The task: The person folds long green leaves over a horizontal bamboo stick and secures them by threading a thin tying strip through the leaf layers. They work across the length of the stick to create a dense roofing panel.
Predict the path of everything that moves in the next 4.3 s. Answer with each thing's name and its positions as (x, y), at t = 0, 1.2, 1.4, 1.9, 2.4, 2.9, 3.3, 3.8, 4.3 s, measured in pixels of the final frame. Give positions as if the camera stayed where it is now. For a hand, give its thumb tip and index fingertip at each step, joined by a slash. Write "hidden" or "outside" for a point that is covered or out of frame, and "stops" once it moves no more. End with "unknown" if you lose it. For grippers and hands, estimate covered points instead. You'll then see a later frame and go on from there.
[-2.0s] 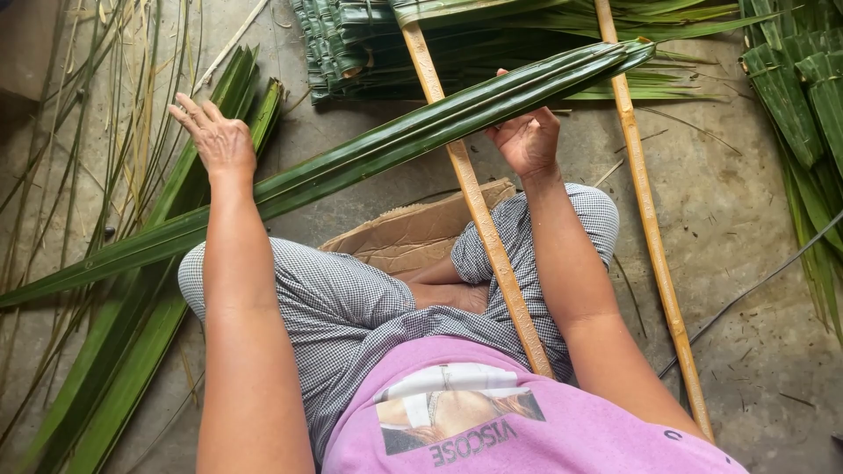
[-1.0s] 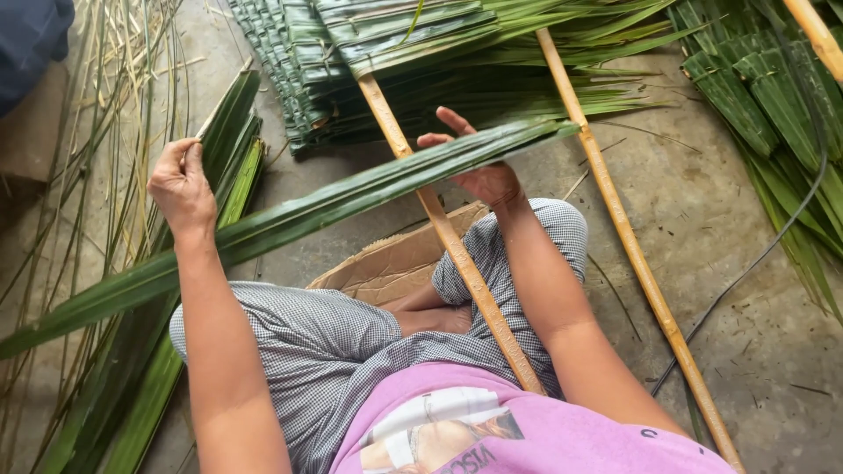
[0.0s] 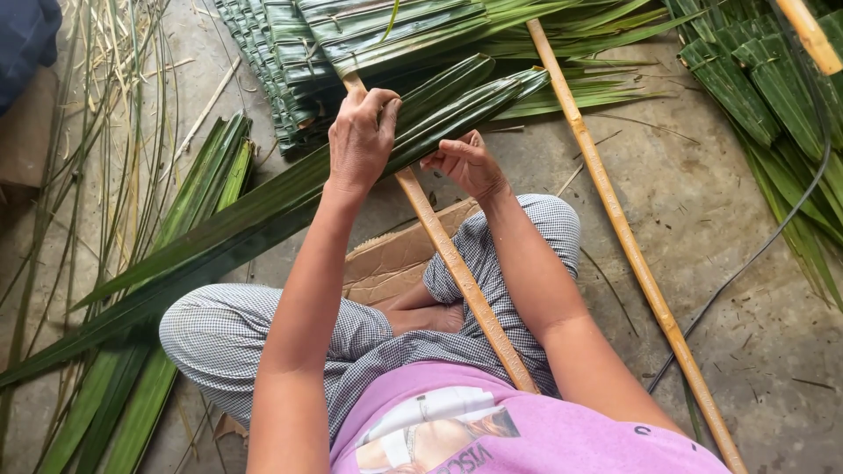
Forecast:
long dark green palm leaf: (290, 215) (226, 219) stops
long green palm leaf: (283, 191) (245, 186) (255, 173) stops
dark green palm leaf with brown streak: (298, 221) (306, 210) (324, 196) (306, 219) (164, 221) (78, 424) (128, 413) (182, 401) (182, 401)
left hand: (398, 103)/(394, 101) (339, 152)/(296, 109) (368, 176)/(336, 142) (380, 205)/(356, 160) (233, 221)/(186, 162) (114, 441)/(80, 413) outside (182, 416)/(149, 402) (117, 296)/(88, 284)
right hand: (441, 145)/(434, 137) (442, 152)/(433, 123) (449, 155)/(440, 119) (463, 153)/(446, 111) (456, 146)/(434, 115) (445, 139)/(431, 119) (436, 144)/(422, 124) (431, 144)/(419, 128) (429, 141)/(419, 129)

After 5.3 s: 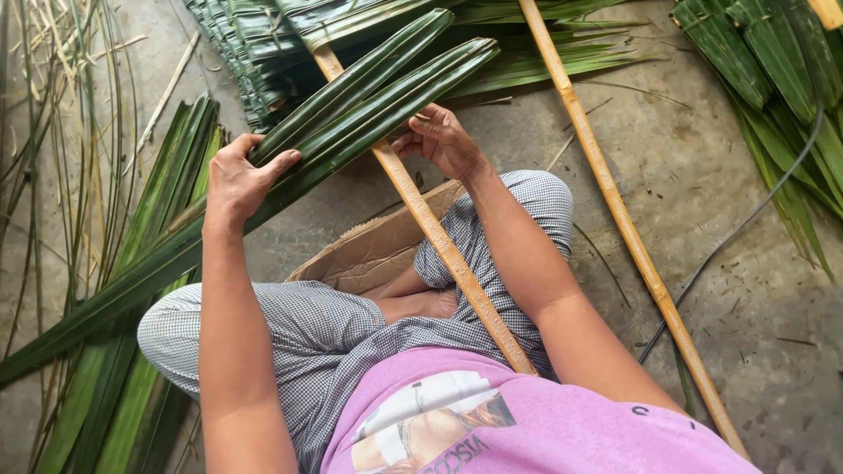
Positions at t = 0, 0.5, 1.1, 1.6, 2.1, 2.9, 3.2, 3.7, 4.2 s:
long dark green palm leaf: (270, 200) (292, 191) (296, 183) (259, 212) (258, 214) (211, 232) (202, 221) (226, 181) (244, 179)
long green palm leaf: (253, 158) (263, 153) (255, 147) (276, 151) (280, 154) (268, 162) (263, 157) (238, 132) (239, 135)
left hand: (297, 157)/(273, 142) (322, 144)/(287, 121) (294, 119)/(285, 103) (323, 123)/(317, 108) (327, 127)/(321, 111) (322, 128)/(315, 112) (328, 122)/(317, 102) (345, 144)/(318, 96) (336, 129)/(319, 86)
right hand: (411, 120)/(405, 114) (429, 108)/(421, 108) (427, 107)/(425, 109) (426, 108)/(422, 107) (429, 105)/(424, 109) (409, 92)/(399, 105) (420, 92)/(420, 104) (422, 69)/(419, 76) (405, 53)/(407, 57)

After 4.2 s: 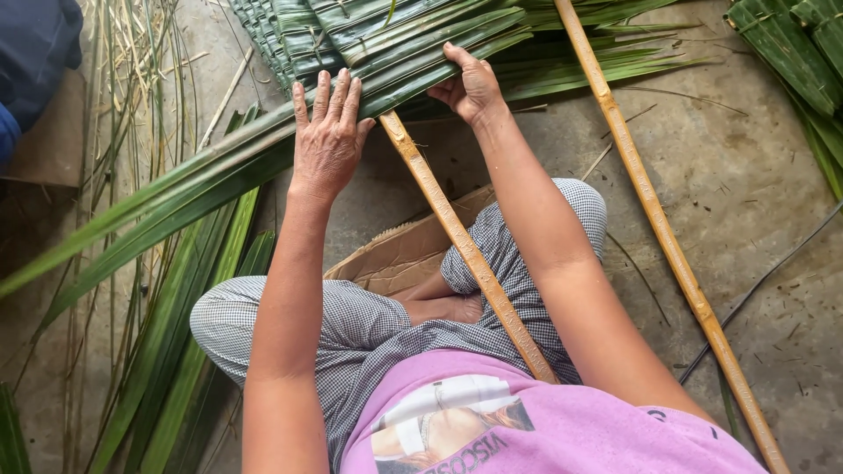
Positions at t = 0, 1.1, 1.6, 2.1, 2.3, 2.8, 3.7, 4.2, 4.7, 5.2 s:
long dark green palm leaf: (283, 155) (282, 151) (282, 162) (299, 160) (309, 169) (394, 102) (462, 52) (458, 58) (451, 61) (455, 76)
long green palm leaf: (283, 125) (277, 128) (278, 134) (298, 137) (312, 144) (391, 83) (457, 32) (452, 40) (446, 45) (452, 62)
left hand: (372, 119)/(357, 78) (356, 89)/(350, 75) (345, 92)/(340, 101) (369, 76)/(351, 107) (381, 76)/(353, 99) (381, 80)/(373, 93) (390, 61)/(383, 65) (390, 63)/(383, 67) (390, 59)/(377, 64) (355, 64)/(368, 63)
right hand: (442, 46)/(443, 50) (386, 68)/(392, 71) (387, 69)/(395, 75) (389, 72)/(395, 72) (389, 78)/(394, 74) (390, 74)/(405, 86) (509, 4)/(508, 10) (475, 8)/(500, 35) (471, 17)/(477, 41) (477, 51)/(491, 67)

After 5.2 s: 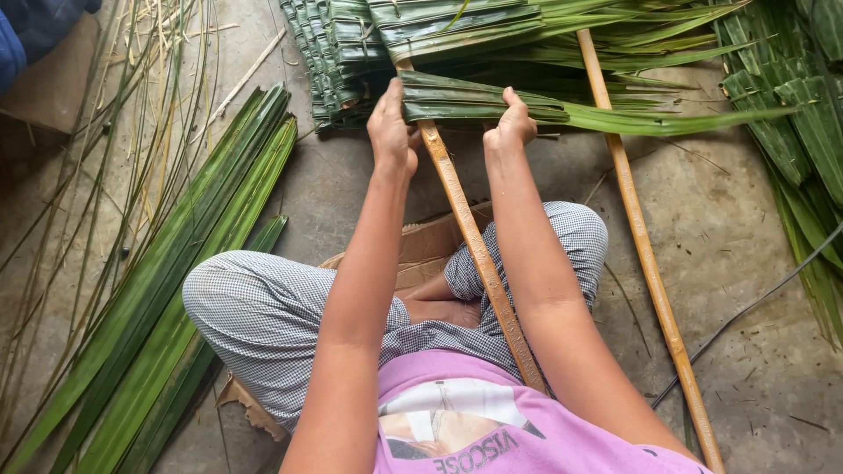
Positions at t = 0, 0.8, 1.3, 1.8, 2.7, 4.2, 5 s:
long dark green palm leaf: (483, 108) (481, 91) (482, 92) (487, 97) (492, 90) (485, 109) (483, 103)
long green palm leaf: (483, 95) (478, 79) (479, 78) (485, 81) (489, 74) (483, 93) (481, 88)
thin green tying strip: (460, 12) (460, 12) (460, 12) (460, 12) (460, 12) hidden (459, 68)
bamboo stick with leaf panel: (406, 66) (408, 80) (406, 79) (410, 82) (414, 81) (420, 86) (416, 89)
left hand: (396, 81)/(406, 81) (425, 132)/(439, 136) (383, 76)/(398, 89) (410, 70)/(391, 100) (415, 71)/(414, 89) outside (419, 71)/(419, 67)
right hand: (506, 88)/(514, 105) (513, 70)/(518, 88) (507, 64)/(510, 73) (509, 66)/(525, 104) (444, 78)/(439, 87) (445, 88)/(445, 90) (440, 86)/(442, 87)

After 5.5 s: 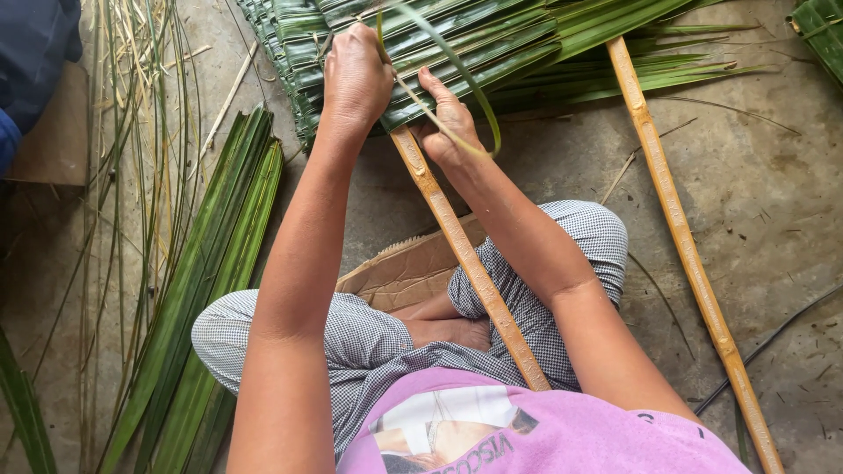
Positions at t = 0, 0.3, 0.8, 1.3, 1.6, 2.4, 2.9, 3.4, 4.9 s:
long dark green palm leaf: (472, 79) (474, 78) (478, 79) (479, 82) (479, 81) (480, 88) (483, 90) (484, 91) (497, 86)
long green palm leaf: (466, 62) (469, 61) (472, 60) (473, 64) (473, 62) (473, 70) (476, 72) (477, 74) (487, 69)
thin green tying strip: (474, 90) (494, 85) (543, 92) (551, 61) (518, 32) (449, 56) (455, 61) (457, 56) (445, 55)
bamboo stick with leaf panel: (379, 95) (381, 94) (389, 85) (388, 91) (390, 91) (387, 101) (391, 104) stops
left hand: (382, 61)/(389, 64) (404, 52)/(392, 55) (346, 47)/(354, 64) (392, 96)/(391, 89) (404, 145)/(409, 139) (387, 128)/(385, 117) (397, 130)/(402, 138) (407, 125)/(405, 141) (417, 104)/(413, 102)
right hand: (417, 70)/(420, 69) (421, 69)/(422, 67) (425, 64)/(431, 54) (427, 69)/(430, 62) (429, 70)/(433, 59) (423, 77)/(427, 77) (426, 82)/(430, 76) stops

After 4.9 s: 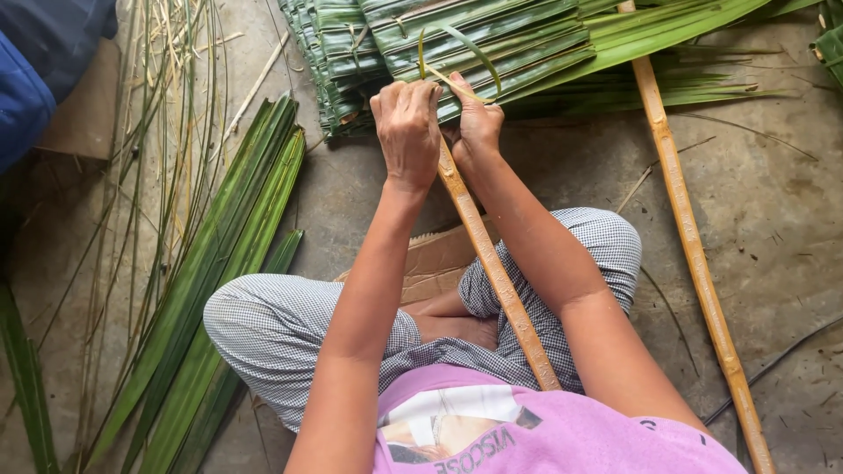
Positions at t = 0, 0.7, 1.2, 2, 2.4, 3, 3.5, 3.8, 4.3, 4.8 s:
long dark green palm leaf: (514, 82) (508, 80) (508, 76) (511, 81) (513, 78) (504, 79) (499, 77) stops
long green palm leaf: (506, 65) (502, 61) (503, 58) (506, 61) (506, 59) (499, 60) (492, 57) stops
thin green tying strip: (468, 45) outside outside outside outside outside outside outside outside outside
bamboo stick with leaf panel: (415, 92) (412, 76) (414, 72) (410, 65) (405, 54) (395, 49) (393, 45) (389, 41) stops
left hand: (438, 88)/(434, 87) outside outside (419, 13)/(428, 11) (421, 18)/(431, 18) (289, 168)/(288, 161) (358, 154)/(361, 137) (426, 83)/(426, 57) (435, 76)/(438, 70) (434, 53)/(446, 55)
right hand: (446, 79)/(450, 74) (452, 66)/(455, 74) (454, 67)/(452, 70) (455, 73)/(455, 73) (455, 74)/(456, 74) (450, 63)/(456, 85) (442, 65)/(441, 75) (439, 71)/(427, 87) (437, 66)/(422, 81) (441, 70)/(421, 88)

